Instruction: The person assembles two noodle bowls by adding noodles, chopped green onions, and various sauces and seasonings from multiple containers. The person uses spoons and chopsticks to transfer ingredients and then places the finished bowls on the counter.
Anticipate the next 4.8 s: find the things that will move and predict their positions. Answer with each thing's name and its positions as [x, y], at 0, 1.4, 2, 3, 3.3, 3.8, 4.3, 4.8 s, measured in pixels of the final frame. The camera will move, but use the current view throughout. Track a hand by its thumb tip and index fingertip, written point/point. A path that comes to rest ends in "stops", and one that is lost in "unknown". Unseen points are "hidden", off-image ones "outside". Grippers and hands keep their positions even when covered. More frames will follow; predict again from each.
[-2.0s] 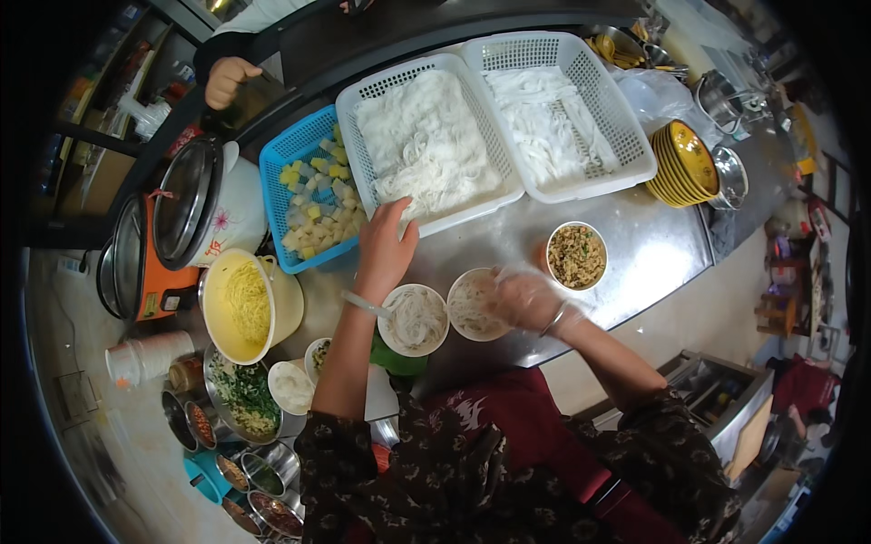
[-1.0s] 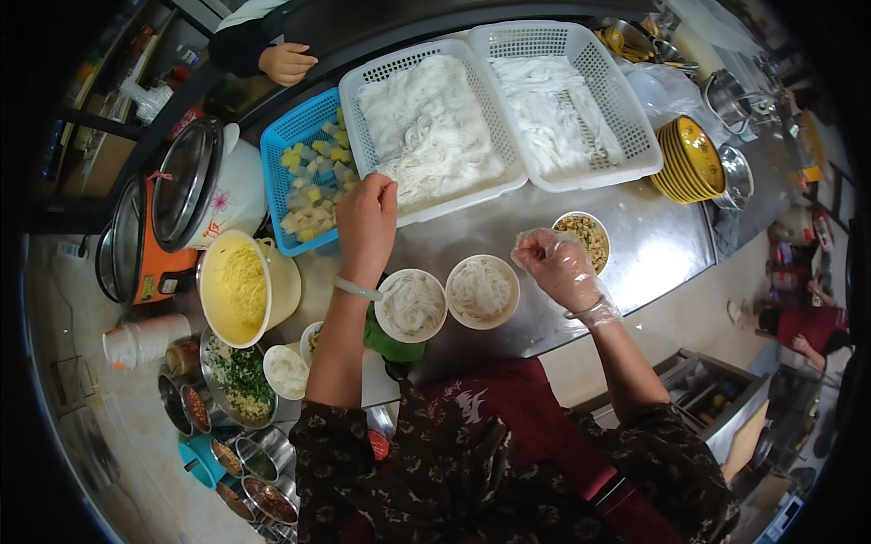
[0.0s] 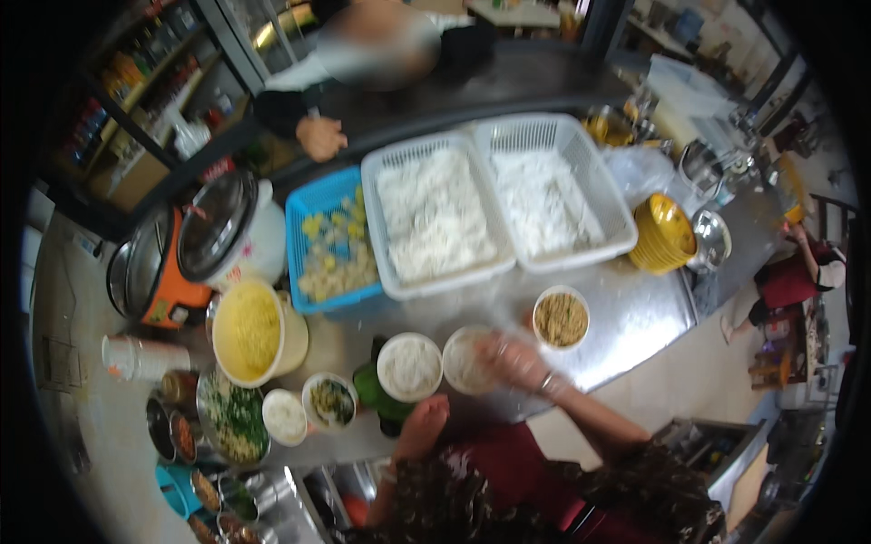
white paper noodle bowl: [410, 367] [410, 367] [410, 367] [410, 367] [410, 367] [407, 362] [398, 376] [377, 478]
white paper noodle bowl: [472, 360] [472, 360] [472, 360] [472, 360] [472, 360] [475, 357] [507, 325] [469, 402]
left hand: [444, 413]/[446, 400] [422, 399]/[428, 397] [415, 406]/[410, 396] [413, 391]/[409, 381] [421, 398]/[414, 384] [394, 382]/[405, 375] [384, 392]/[396, 374] [391, 476]/[394, 451]
right hand: [485, 357]/[482, 350] [470, 373]/[473, 363] [483, 365]/[482, 357] [472, 369]/[471, 355] [497, 350]/[496, 332] [497, 359]/[502, 358] [528, 325]/[532, 338] [491, 380]/[497, 388]

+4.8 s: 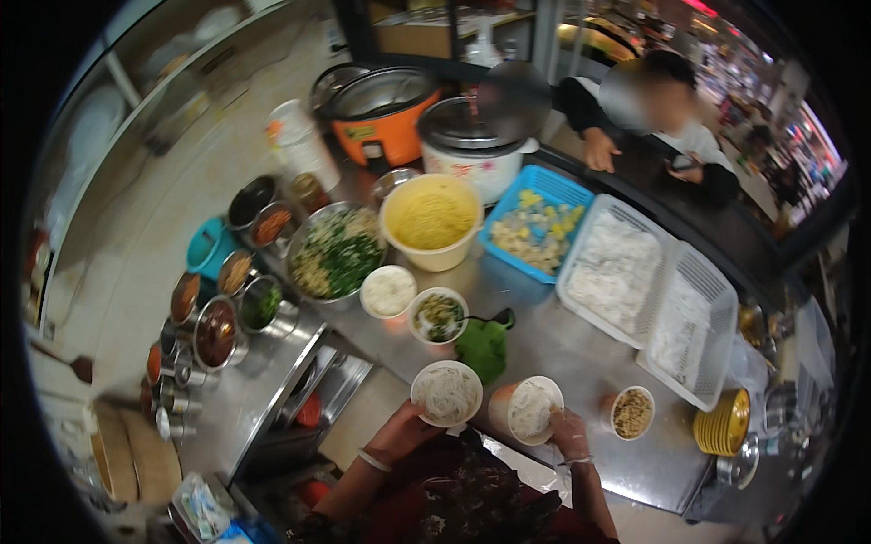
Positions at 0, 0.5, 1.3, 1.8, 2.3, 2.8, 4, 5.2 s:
white paper noodle bowl: [446, 393] [278, 400] [210, 426] [200, 323] [275, 295] [272, 312] [225, 426] [220, 388]
white paper noodle bowl: [531, 409] [358, 357] [246, 379] stops
left hand: [422, 407]/[438, 394] [284, 419]/[297, 406] [222, 449]/[230, 435] [207, 352]/[220, 339] [278, 322]/[288, 314] [274, 337]/[287, 328] [236, 450]/[243, 438] [227, 415]/[238, 403]
right hand: [552, 411]/[547, 422] [389, 351]/[396, 369] [297, 356]/[306, 357] [327, 289]/[322, 279] [290, 265]/[294, 260] [318, 265]/[315, 251] [231, 370]/[234, 368] [289, 317]/[289, 315]

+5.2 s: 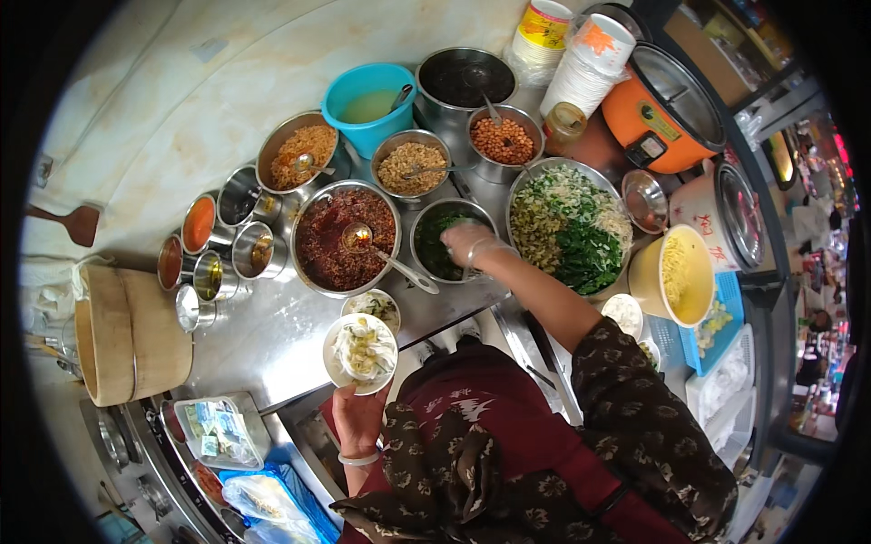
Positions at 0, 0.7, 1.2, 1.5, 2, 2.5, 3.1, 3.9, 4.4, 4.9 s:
white paper noodle bowl: [361, 354] [408, 310] [375, 332] [341, 362] [322, 360] [326, 361] [329, 329] [493, 270] [499, 259] [375, 291]
left hand: [352, 385]/[356, 354] [392, 339]/[397, 310] [365, 364]/[367, 338] [337, 392]/[339, 364] [321, 388]/[325, 365] [322, 389]/[328, 365] [319, 359]/[329, 323] [465, 296]/[480, 271] [475, 283]/[485, 263] [362, 328]/[366, 289]
right hand: [455, 252]/[451, 246] [414, 298]/[412, 281] [456, 250]/[450, 232] [454, 248]/[448, 243] [375, 328]/[364, 314] [374, 327]/[371, 322] [567, 202]/[559, 188] [592, 174]/[591, 174] [574, 219]/[565, 209] [568, 189]/[570, 190]

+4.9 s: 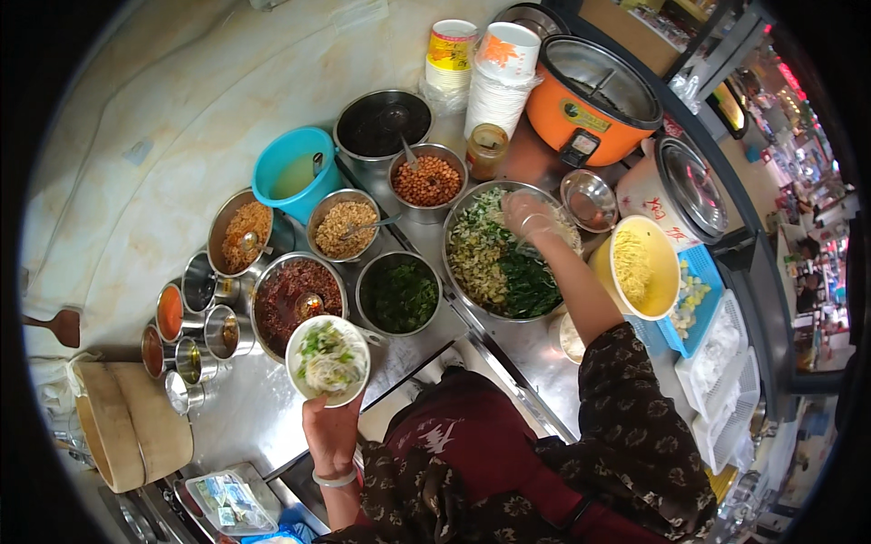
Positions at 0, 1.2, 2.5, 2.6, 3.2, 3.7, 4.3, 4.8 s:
white paper noodle bowl: [328, 360] [272, 424] [286, 419] [288, 416] [366, 352] [408, 350] [425, 340] [412, 354]
left hand: [321, 397]/[321, 358] [282, 454]/[283, 427] [291, 450]/[292, 421] [291, 448]/[291, 416] [352, 385]/[353, 355] [388, 376]/[395, 352] [408, 368]/[410, 341] [392, 381]/[400, 359]
right hand: [507, 209]/[510, 210] [534, 186]/[535, 186] [442, 302]/[437, 295] [475, 282]/[472, 276] [552, 260]/[556, 251] [559, 244]/[561, 240] [431, 353]/[430, 346] [545, 267]/[550, 247]

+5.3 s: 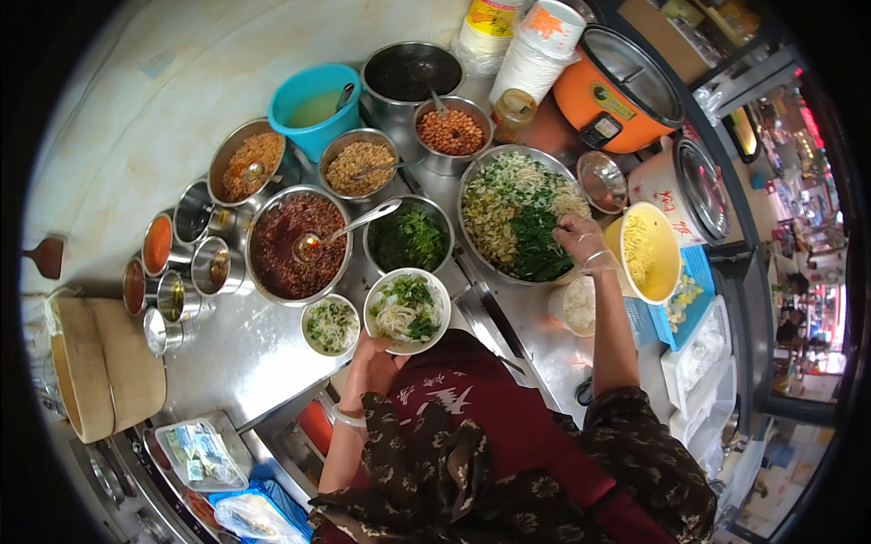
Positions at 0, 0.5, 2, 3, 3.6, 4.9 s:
white paper noodle bowl: [407, 310] [399, 325] [312, 362] [269, 389] [224, 356] [210, 353]
white paper noodle bowl: [331, 325] [331, 325] [331, 325] [302, 345] [208, 330] [208, 330]
left hand: [384, 338]/[393, 313] [379, 357]/[376, 322] [310, 396]/[306, 370] [271, 412]/[276, 395] [222, 375]/[222, 364] [199, 278]/[197, 281]
right hand: [556, 231]/[562, 225] [557, 216]/[557, 210] [312, 375]/[301, 364] [331, 329]/[333, 325] [241, 258]/[263, 240] [238, 256]/[241, 256]

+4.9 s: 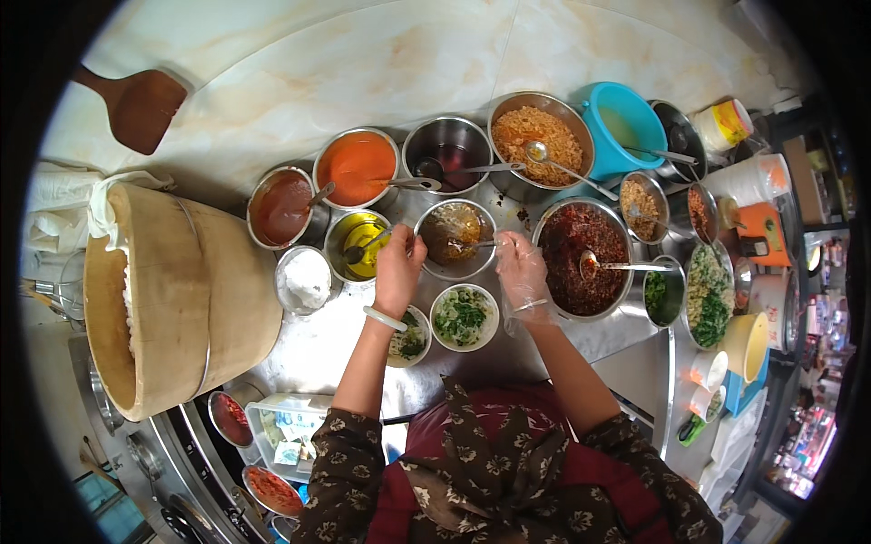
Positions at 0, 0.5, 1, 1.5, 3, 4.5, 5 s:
small steel pot of brown seasoning: [455, 238] [452, 246] [451, 251] [438, 260] [455, 233] [427, 238] [427, 238]
small metal seasoning spoon: [474, 245] [471, 267] [470, 265] [457, 270] [479, 242] [469, 229] hidden
left hand: [420, 238]/[414, 240] [414, 244]/[407, 247] [415, 251]/[411, 251] [403, 257]/[398, 263] [429, 237]/[423, 241] [370, 273]/[372, 284] [362, 336]/[368, 331]
right hand: [502, 238]/[496, 236] [529, 258]/[520, 259] [533, 316]/[530, 306] [497, 265]/[491, 264] [507, 238]/[506, 236] [385, 218]/[387, 222] [405, 219]/[403, 224]

